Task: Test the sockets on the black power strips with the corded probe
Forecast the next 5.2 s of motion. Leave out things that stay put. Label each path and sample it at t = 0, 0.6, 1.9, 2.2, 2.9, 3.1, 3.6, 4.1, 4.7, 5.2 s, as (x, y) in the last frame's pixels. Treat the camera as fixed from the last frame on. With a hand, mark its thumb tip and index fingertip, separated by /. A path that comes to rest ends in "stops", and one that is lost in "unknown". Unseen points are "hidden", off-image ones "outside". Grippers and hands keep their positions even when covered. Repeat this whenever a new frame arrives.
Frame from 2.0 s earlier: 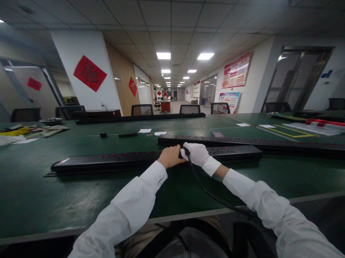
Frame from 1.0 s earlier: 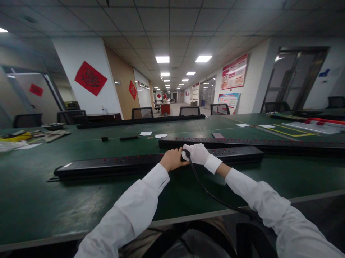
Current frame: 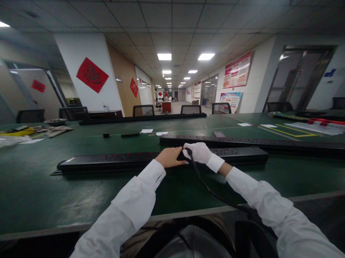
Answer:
white test plug with black cord: (187, 153) (188, 153) (187, 153) (187, 152) (187, 152) (187, 153) (187, 153) (187, 153) (187, 153) (198, 149)
long black power strip: (164, 159) (164, 159) (164, 159) (164, 159) (164, 159) (164, 160) (164, 159) (164, 159) (166, 159) (174, 160)
left hand: (188, 162)/(183, 153) (184, 162)/(182, 152) (179, 163)/(182, 150) (180, 163)/(182, 150) (184, 161)/(182, 151) (184, 161)/(182, 151) (184, 161)/(182, 151) (185, 161)/(182, 151) stops
right hand: (185, 149)/(186, 149) (185, 150)/(187, 149) (185, 150)/(187, 149) (185, 150)/(187, 149) (185, 150)/(187, 149) (185, 150)/(187, 149) (185, 150)/(187, 149) (185, 150)/(187, 149) (184, 151)/(187, 150) (194, 149)/(197, 152)

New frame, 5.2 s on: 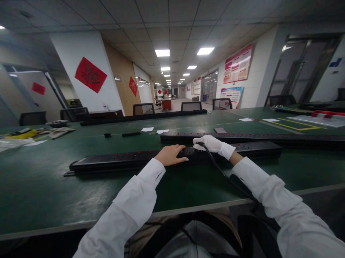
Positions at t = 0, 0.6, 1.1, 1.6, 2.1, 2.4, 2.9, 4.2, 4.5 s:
white test plug with black cord: (199, 145) (201, 138) (189, 145) (186, 148) stops
right hand: (195, 146)/(199, 148) (198, 133)/(195, 138) (185, 142)/(189, 144) (183, 146)/(188, 146) stops

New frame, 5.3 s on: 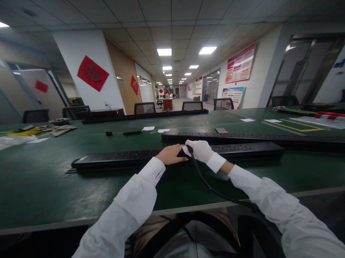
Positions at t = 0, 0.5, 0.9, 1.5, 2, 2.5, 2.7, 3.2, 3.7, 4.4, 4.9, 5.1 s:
left hand: (187, 159)/(186, 148) (187, 159)/(186, 148) (187, 159)/(186, 148) (188, 159)/(186, 148) (188, 159)/(186, 148) (189, 159)/(187, 148) (190, 158)/(186, 148) (190, 158)/(186, 150) (190, 158)/(186, 150) (188, 158)/(184, 148) (186, 157)/(179, 150) (185, 157)/(179, 150)

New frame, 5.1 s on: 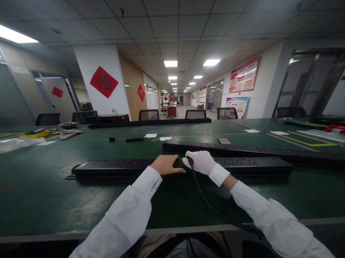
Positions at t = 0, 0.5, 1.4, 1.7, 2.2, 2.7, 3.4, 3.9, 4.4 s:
white test plug with black cord: (188, 162) (196, 158) (201, 159) (200, 159) (203, 148) (188, 156) (187, 162) stops
long black power strip: (181, 167) (189, 166) (185, 168) (186, 168) stops
left hand: (185, 169)/(179, 160) (186, 170)/(184, 155) (188, 173)/(186, 159) (188, 173)/(186, 159) (187, 173)/(185, 159) (187, 173)/(182, 162) stops
right hand: (185, 158)/(190, 158) (194, 155)/(198, 158) (198, 153)/(201, 156) (197, 153)/(201, 155) (200, 143)/(201, 149) (186, 152)/(187, 154) (184, 157)/(188, 158) stops

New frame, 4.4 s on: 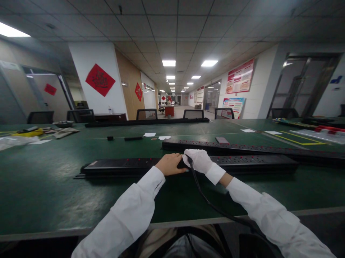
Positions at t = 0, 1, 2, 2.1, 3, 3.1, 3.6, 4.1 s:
left hand: (187, 169)/(183, 160) (187, 169)/(183, 160) (187, 169)/(183, 160) (187, 169)/(183, 160) (187, 163)/(183, 161) stops

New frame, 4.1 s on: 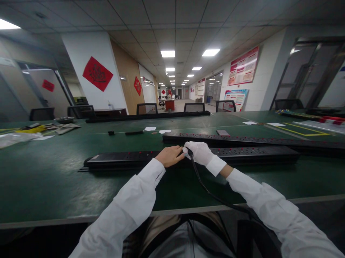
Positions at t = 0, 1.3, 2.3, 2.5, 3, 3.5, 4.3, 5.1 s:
white test plug with black cord: (188, 152) (187, 153) (187, 152) (187, 153) (188, 153) (195, 150) (201, 149) (202, 149)
long black power strip: (191, 158) (190, 158) (190, 158) (190, 158) (191, 158) (198, 158) (202, 158) (202, 158)
left hand: (186, 155)/(183, 153) (187, 156)/(183, 154) (185, 158)/(181, 155) (186, 158)/(181, 155) (188, 163)/(184, 151) stops
right hand: (186, 152)/(187, 150) (185, 152)/(187, 150) (185, 150)/(187, 150) (185, 150)/(187, 150) (184, 152)/(187, 149) (193, 149)/(196, 151) (198, 148)/(202, 151) (198, 146)/(201, 149)

